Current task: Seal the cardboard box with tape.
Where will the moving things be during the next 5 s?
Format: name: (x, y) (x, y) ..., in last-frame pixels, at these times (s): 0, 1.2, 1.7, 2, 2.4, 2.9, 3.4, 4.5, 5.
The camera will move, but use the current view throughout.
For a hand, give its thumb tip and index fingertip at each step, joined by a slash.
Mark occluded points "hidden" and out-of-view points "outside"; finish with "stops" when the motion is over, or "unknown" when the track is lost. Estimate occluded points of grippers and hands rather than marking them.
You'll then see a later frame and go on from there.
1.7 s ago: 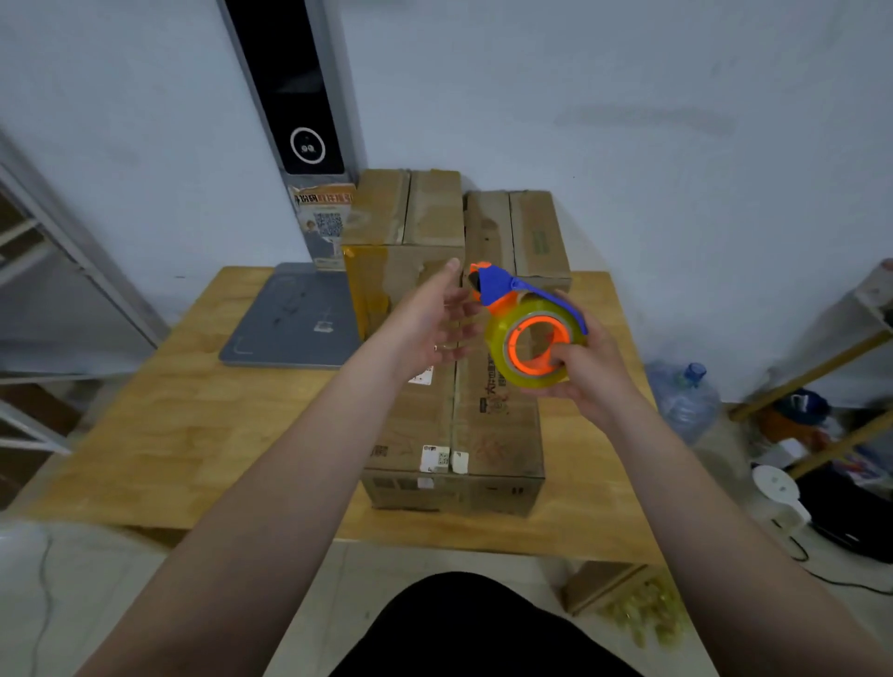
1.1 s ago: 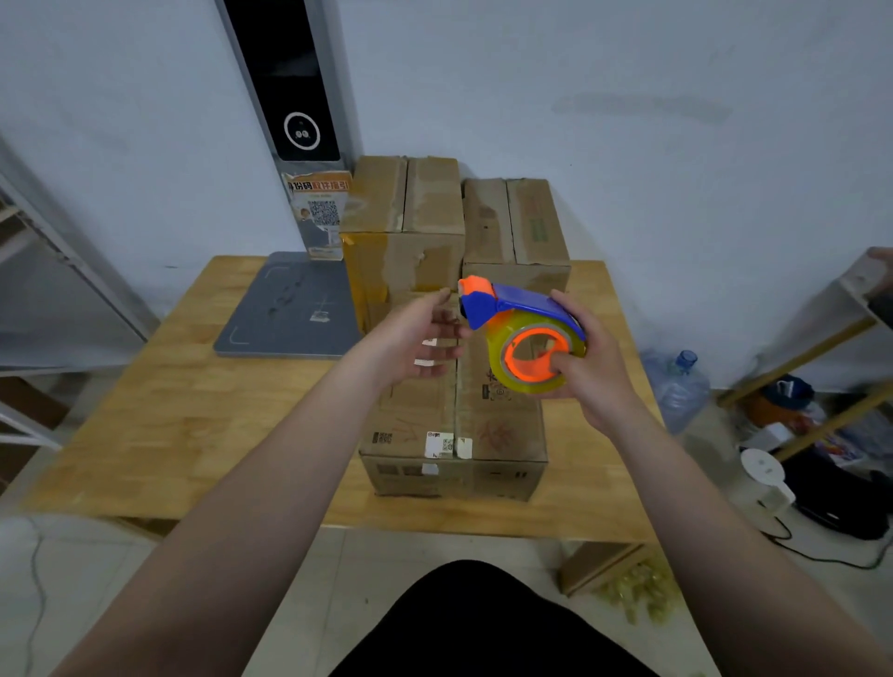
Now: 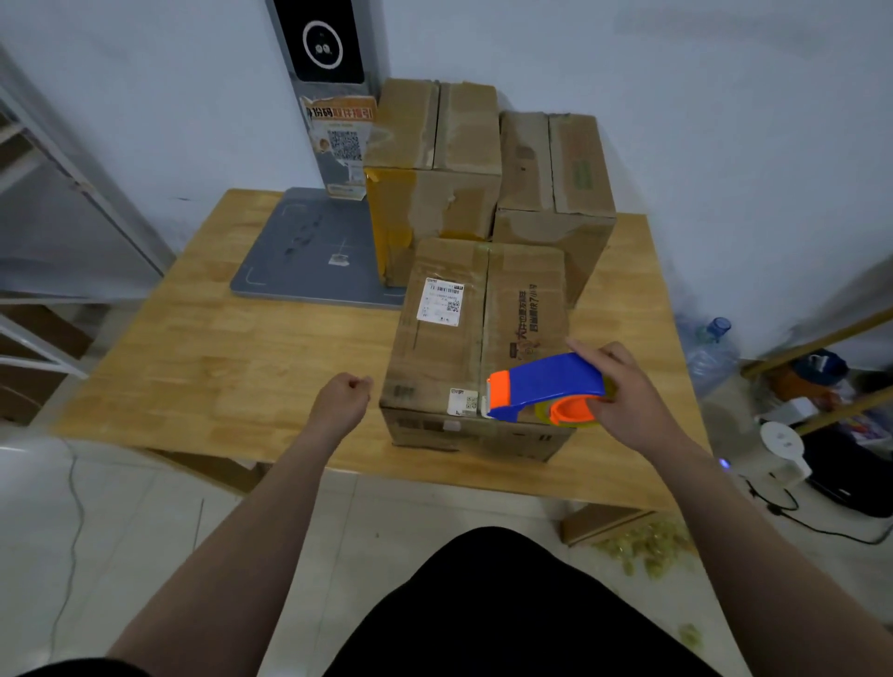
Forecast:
blue and orange tape dispenser: (548, 388) (529, 409) (527, 412) (528, 409) (525, 409) (525, 409) (526, 410) (587, 415) (585, 415)
left hand: (366, 374)/(368, 392) (365, 392)/(364, 406) (374, 402)/(361, 409) (424, 388)/(378, 370) (464, 408)/(395, 369) (384, 396)/(388, 389) (462, 409)/(386, 376) (458, 409)/(387, 368) (495, 404)/(482, 362)
right hand: (594, 401)/(566, 339) (553, 416)/(540, 368) (555, 419)/(542, 377) (553, 416)/(539, 375) (551, 417)/(537, 376) (549, 420)/(540, 377) (550, 419)/(540, 376) (625, 430)/(604, 383) (621, 423)/(603, 381)

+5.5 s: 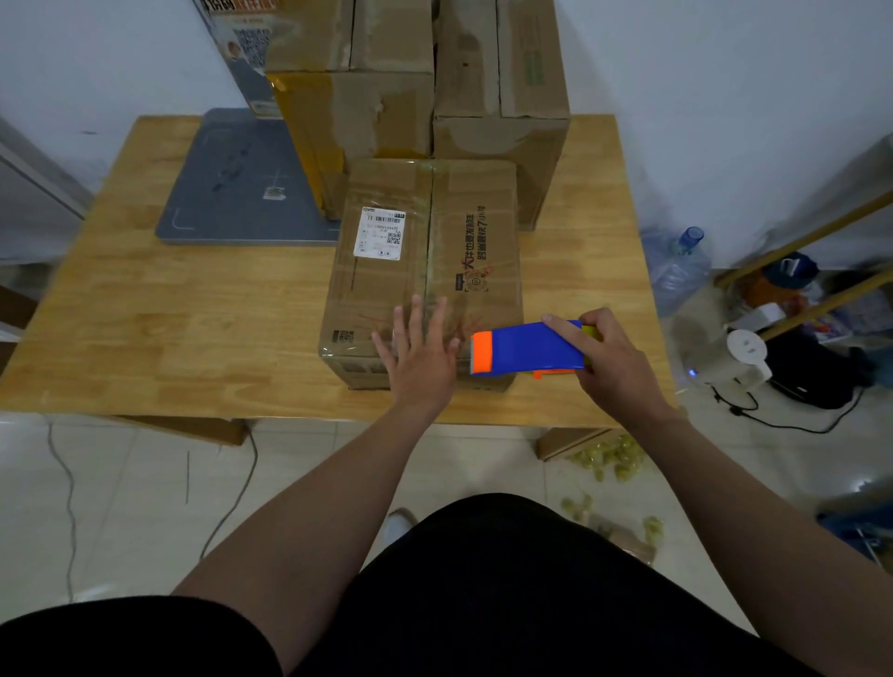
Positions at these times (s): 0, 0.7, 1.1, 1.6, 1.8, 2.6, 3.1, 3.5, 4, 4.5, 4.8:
blue and orange tape dispenser: (532, 349) (576, 346) (576, 348) (574, 349) (575, 349) (607, 355) (595, 372) (594, 372) (587, 367) stops
left hand: (452, 339)/(436, 300) (449, 336)/(438, 307) (456, 343)/(441, 313) (501, 337)/(490, 305) (502, 334)/(497, 303) (503, 335)/(502, 305) (503, 335)/(503, 306) (507, 337)/(504, 309) (462, 335)/(443, 310) (388, 373)/(416, 343) (395, 372)/(411, 338)
right hand: (571, 360)/(547, 312) (621, 362)/(604, 310) (615, 356)/(599, 312) (614, 354)/(595, 312) (615, 359)/(598, 313) (626, 367)/(617, 320) (632, 367)/(603, 332) (621, 379)/(617, 347) (612, 363)/(593, 329) (473, 367)/(434, 338) (453, 379)/(432, 342)

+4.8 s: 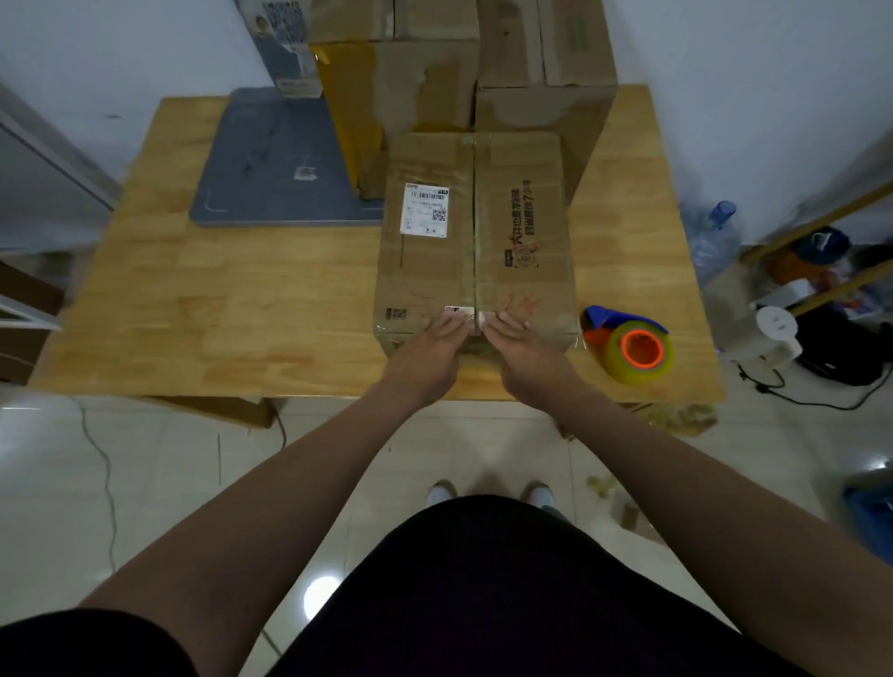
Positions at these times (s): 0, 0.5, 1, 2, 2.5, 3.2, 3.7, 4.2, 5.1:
left hand: (451, 347)/(464, 313) (435, 361)/(409, 316) (451, 339)/(436, 302) (442, 315)/(370, 279) (428, 314)/(388, 280) (471, 342)/(442, 276) (437, 338)/(392, 269) (411, 301)/(384, 279) (438, 314)/(370, 284)
right hand: (510, 353)/(486, 317) (533, 360)/(555, 322) (509, 340)/(518, 311) (514, 313)/(586, 280) (533, 307)/(562, 285) (477, 330)/(484, 286) (512, 341)/(549, 272) (511, 334)/(575, 273) (506, 311)/(583, 271)

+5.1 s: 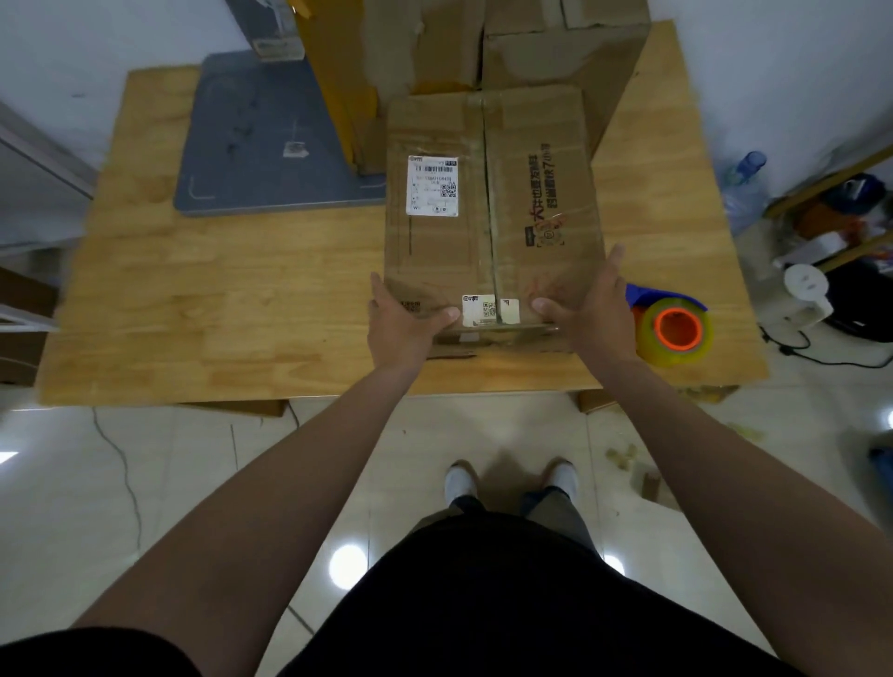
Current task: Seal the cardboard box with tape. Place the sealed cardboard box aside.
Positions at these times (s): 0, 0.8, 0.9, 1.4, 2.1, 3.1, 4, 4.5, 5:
cardboard box with white shipping label: (493, 215) (487, 268) (485, 281) (486, 272) (389, 288) (149, 159) (200, 60) (202, 82) (202, 82)
left hand: (458, 309)/(380, 278) (409, 346)/(372, 349) (416, 363)/(362, 327) (458, 307)/(372, 248) (333, 313)/(284, 293) (81, 198)/(40, 140) (157, 89)/(143, 50) (109, 82)/(104, 32) (120, 78)/(114, 16)
right hand: (534, 302)/(620, 251) (582, 359)/(601, 366) (571, 374)/(585, 359) (525, 310)/(598, 250) (426, 325)/(480, 250) (182, 213)/(208, 143) (215, 86)/(243, 33) (167, 81)/(191, 12) (204, 70)/outside

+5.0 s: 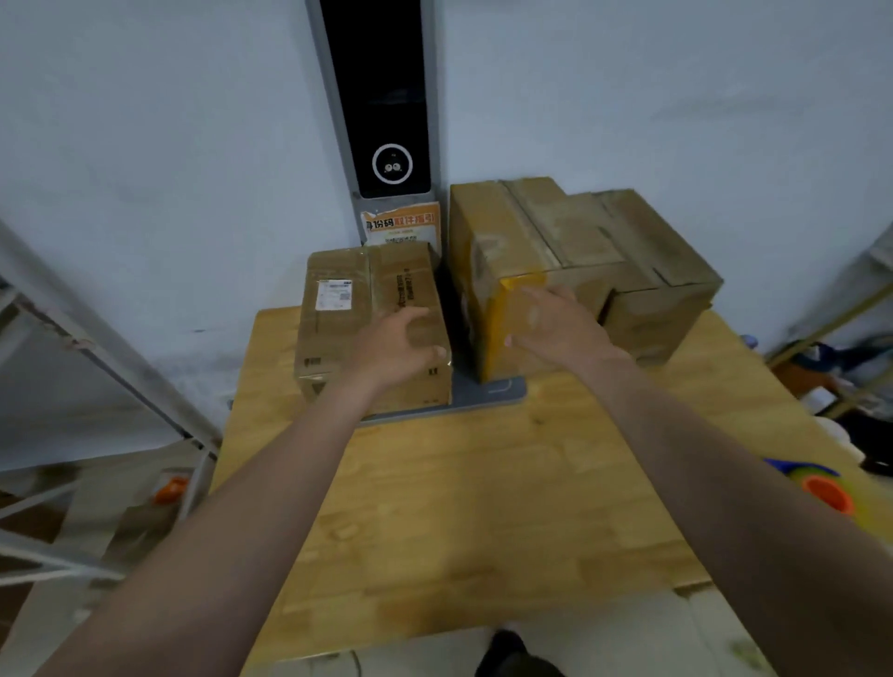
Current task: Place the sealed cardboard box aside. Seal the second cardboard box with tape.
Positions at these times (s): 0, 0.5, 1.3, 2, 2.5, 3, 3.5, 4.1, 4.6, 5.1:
cardboard box with yellow tape patches: (530, 262) (528, 267) (515, 271) (546, 343) (610, 439) (619, 434) (617, 433) (626, 460) (649, 451) (660, 397)
left hand: (447, 349)/(430, 308) (534, 271)/(503, 236) (529, 255)/(480, 239) (572, 365)/(523, 324) (630, 449)/(597, 439) (603, 376)/(572, 326) (601, 366)/(553, 318) (582, 410)/(512, 389) (599, 431)/(556, 440) (619, 380)/(561, 370)
right hand: (504, 339)/(522, 287) (598, 263)/(599, 237) (563, 254)/(578, 222) (614, 355)/(628, 308) (699, 448)/(704, 402) (666, 485)/(677, 403) (665, 485)/(656, 396) (689, 550)/(662, 439) (713, 445)/(699, 395) (709, 386)/(696, 341)

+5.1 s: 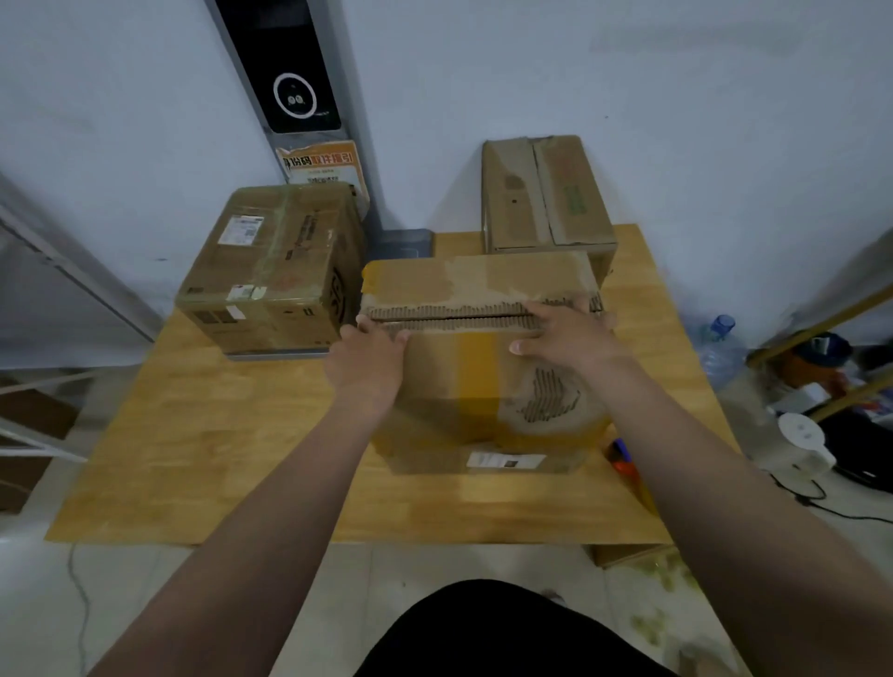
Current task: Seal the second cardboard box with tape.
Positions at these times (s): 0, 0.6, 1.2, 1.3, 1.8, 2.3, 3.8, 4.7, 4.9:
blue and orange tape dispenser: (628, 468) (628, 468) (675, 473) (673, 473) (671, 467) (713, 292) (456, 254) (453, 277) (447, 279)
left hand: (402, 329)/(357, 315) (611, 316)/(598, 284) (636, 327)/(602, 302) (635, 329)/(602, 305) (638, 331)/(603, 304) (614, 262)/(627, 272) (380, 255)/(399, 269) (332, 295)/(337, 321) (332, 304)/(338, 332)
right hand: (508, 347)/(525, 301) (656, 370)/(653, 361) (674, 457)/(670, 433) (680, 455)/(676, 444) (686, 469)/(688, 451) (716, 320)/(726, 270) (495, 266)/(471, 204) (502, 286)/(470, 236) (500, 291)/(465, 236)

